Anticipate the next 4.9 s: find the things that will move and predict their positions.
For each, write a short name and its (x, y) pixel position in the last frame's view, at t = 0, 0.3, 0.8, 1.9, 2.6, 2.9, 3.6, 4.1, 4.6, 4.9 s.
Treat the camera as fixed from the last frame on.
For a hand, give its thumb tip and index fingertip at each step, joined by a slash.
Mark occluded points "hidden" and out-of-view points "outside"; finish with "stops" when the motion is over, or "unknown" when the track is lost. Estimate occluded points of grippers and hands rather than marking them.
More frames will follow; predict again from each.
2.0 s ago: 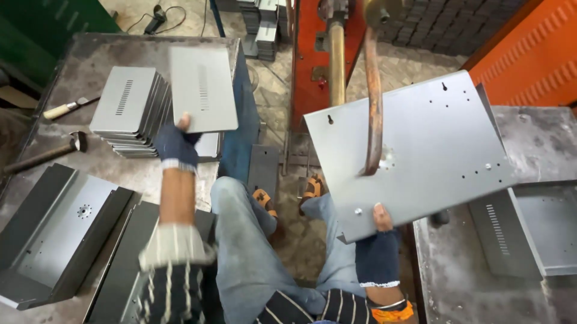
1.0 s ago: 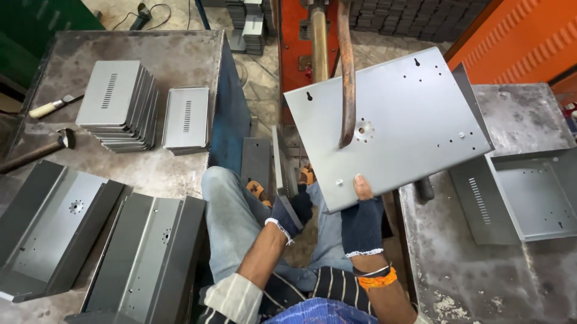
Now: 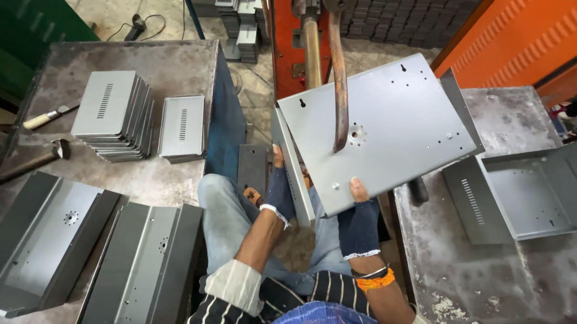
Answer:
grey sheet-metal enclosure body with keyholes: (377, 131) (374, 129) (375, 124) (385, 93) (384, 102) (375, 112) (382, 100) (378, 96) (355, 103) (336, 107)
small grey vented end panel: (293, 169) (292, 164) (298, 154) (308, 114) (320, 152) (347, 177) (367, 172) (367, 171) (355, 178) (355, 172)
left hand: (274, 147)/(299, 158) (276, 138)/(303, 140) (320, 196)/(293, 149) (332, 174)/(302, 116) (300, 142)/(278, 115) (298, 143)/(305, 118) (310, 150)/(321, 135) (305, 146)/(315, 130) (309, 140)/(303, 128) (305, 145)/(292, 135)
right hand: (355, 184)/(352, 174) (354, 183)/(350, 174) (361, 175)/(356, 164) (364, 139)/(359, 130) (383, 157)/(376, 147) (411, 156)/(400, 147) (427, 141)/(413, 134) (424, 135)/(406, 127) (413, 125)/(400, 122) (414, 136)/(422, 137)

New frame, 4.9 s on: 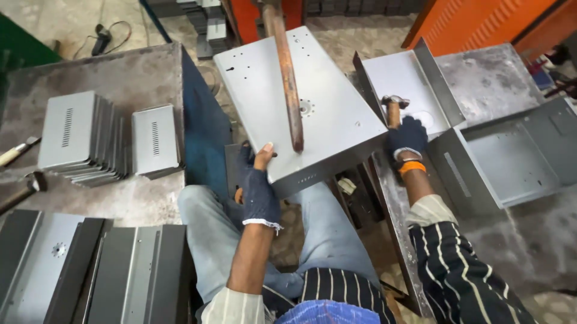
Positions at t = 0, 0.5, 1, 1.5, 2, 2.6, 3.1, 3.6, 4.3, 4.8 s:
small grey vented end panel: (326, 168) (328, 167) (330, 170) (329, 173) (332, 164) (327, 164) (327, 165) (328, 166) (336, 157) (328, 166)
ball-peen hammer with wooden handle and black grip: (394, 117) (394, 127) (410, 163) (298, 276) (269, 232) (257, 256) (249, 262) (279, 266) (277, 219) (396, 178)
right hand: (389, 121)/(398, 121) (391, 129)/(394, 134) (397, 163)/(398, 157) (295, 231)/(307, 214) (288, 211)/(286, 194) (275, 221)/(292, 197) (274, 227)/(260, 194) (298, 223)/(303, 209) (289, 207)/(294, 189) (389, 162)/(400, 149)

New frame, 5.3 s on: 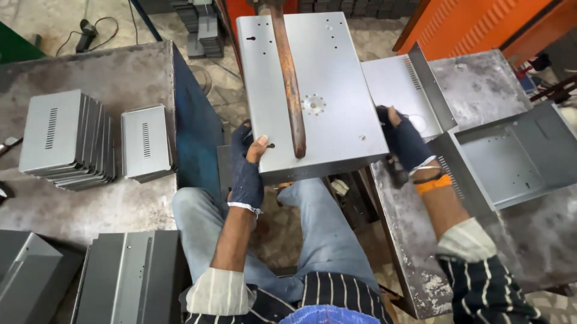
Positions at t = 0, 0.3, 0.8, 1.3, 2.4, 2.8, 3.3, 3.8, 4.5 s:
grey sheet-metal enclosure body with keyholes: (308, 95) (311, 99) (342, 87) (339, 96) (292, 91) (267, 90) (329, 97) (328, 158) (377, 117)
small grey vented end panel: (323, 169) (323, 173) (351, 167) (354, 171) (301, 169) (266, 167) (317, 170) (286, 164) (292, 164)
left hand: (262, 140)/(252, 124) (270, 153)/(256, 127) (323, 170)/(290, 131) (325, 175)/(292, 141) (256, 174)/(233, 150) (229, 170)/(213, 155) (277, 162)/(250, 141) (279, 139)/(249, 119) (301, 170)/(283, 126)
right hand: (384, 114)/(372, 114) (373, 117)/(361, 115) (396, 113)/(382, 101) (397, 114)/(381, 104) (343, 118)/(330, 114) (318, 129)/(315, 111) (355, 139)/(348, 131) (321, 122)/(327, 120) (319, 111)/(341, 121)

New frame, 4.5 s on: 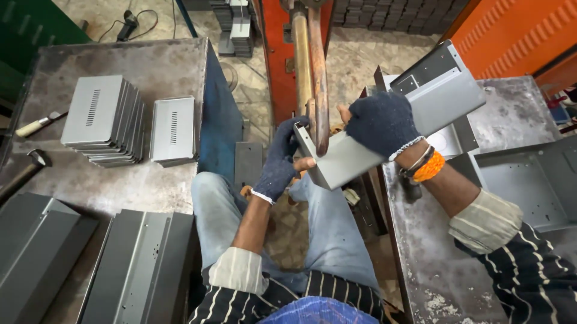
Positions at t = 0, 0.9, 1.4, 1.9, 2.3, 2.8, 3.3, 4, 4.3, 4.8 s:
grey sheet-metal enclosure body with keyholes: (397, 121) (392, 125) (389, 124) (387, 141) (305, 198) (300, 198) (244, 130) (241, 125) (240, 126) (239, 130)
small grey vented end panel: (308, 157) (309, 160) (307, 158) (301, 174) (311, 186) (325, 205) (334, 163) (331, 147) (332, 147) (331, 151)
left hand: (317, 164)/(304, 121) (312, 158)/(297, 120) (311, 147)/(299, 117) (263, 142)/(297, 130) (239, 173)/(257, 169) (258, 168)/(251, 195) (303, 124)/(287, 129) (295, 119)/(285, 119) (293, 122)/(282, 123) (294, 124)/(285, 125)
right hand: (341, 110)/(361, 123) (338, 114)/(352, 121) (337, 110)/(353, 119) (335, 132)/(352, 141) (373, 159)/(380, 184) (400, 188)/(397, 176) (324, 173)/(337, 125) (316, 164)/(331, 126) (319, 164)/(331, 127) (319, 168)/(330, 131)

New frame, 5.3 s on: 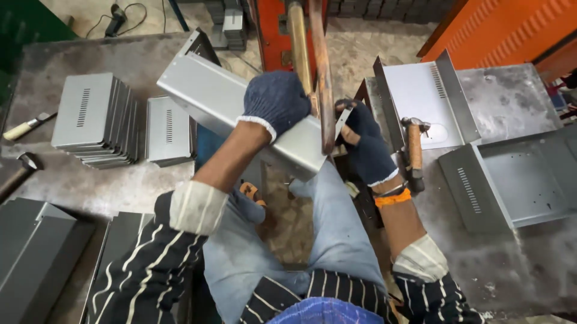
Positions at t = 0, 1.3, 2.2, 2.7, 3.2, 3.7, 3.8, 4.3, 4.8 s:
grey sheet-metal enclosure body with keyholes: (248, 112) (242, 164) (529, 174) outside (565, 158) (536, 181) stops
small grey vented end panel: (341, 126) (350, 210) outside outside outside outside stops
grey sheet-metal enclosure with vented ends: (516, 183) (516, 183) (516, 183) (516, 183) (516, 183) (500, 166) (492, 180) (481, 194) (470, 202)
left hand: (305, 99)/(295, 98) (308, 164)/(297, 163) (566, 304)/outside (502, 268)/(499, 262) (483, 263)/(478, 256) (464, 264)/(458, 258) (461, 264)/(456, 258) (459, 263)/(455, 256) (429, 249)/(424, 241)
right hand: (340, 128)/(339, 107) (348, 197)/(358, 145) outside outside outside (495, 177)/(510, 179) (489, 187)/(502, 188) (515, 190)/(529, 192) (477, 186)/(487, 183)

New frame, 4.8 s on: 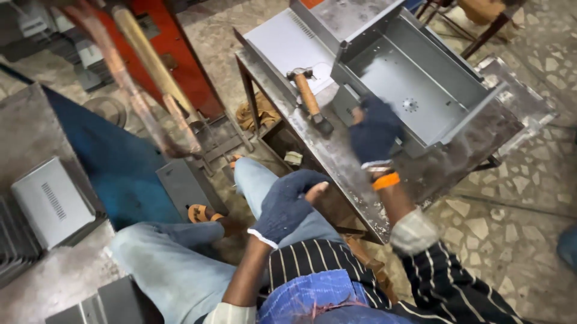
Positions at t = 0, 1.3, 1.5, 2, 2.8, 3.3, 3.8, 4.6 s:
grey sheet-metal enclosure body with keyholes: (95, 306) outside outside (140, 152) (213, 108) (216, 113) (217, 110) (225, 113)
small grey vented end panel: (53, 202) (53, 202) (53, 202) (53, 202) (53, 202) (52, 198) (80, 155) (173, 204)
left hand: (323, 187)/(321, 181) outside outside (174, 241)/(169, 224) (195, 188)/(211, 192) (97, 207)/(67, 208) (66, 194)/(63, 195) (180, 241)/(179, 232)
right hand: (348, 114)/(354, 107) outside outside (192, 217)/(195, 189) (227, 172)/(230, 153) (231, 169)/(233, 155) (231, 170)/(236, 152) (237, 172)/(241, 152)

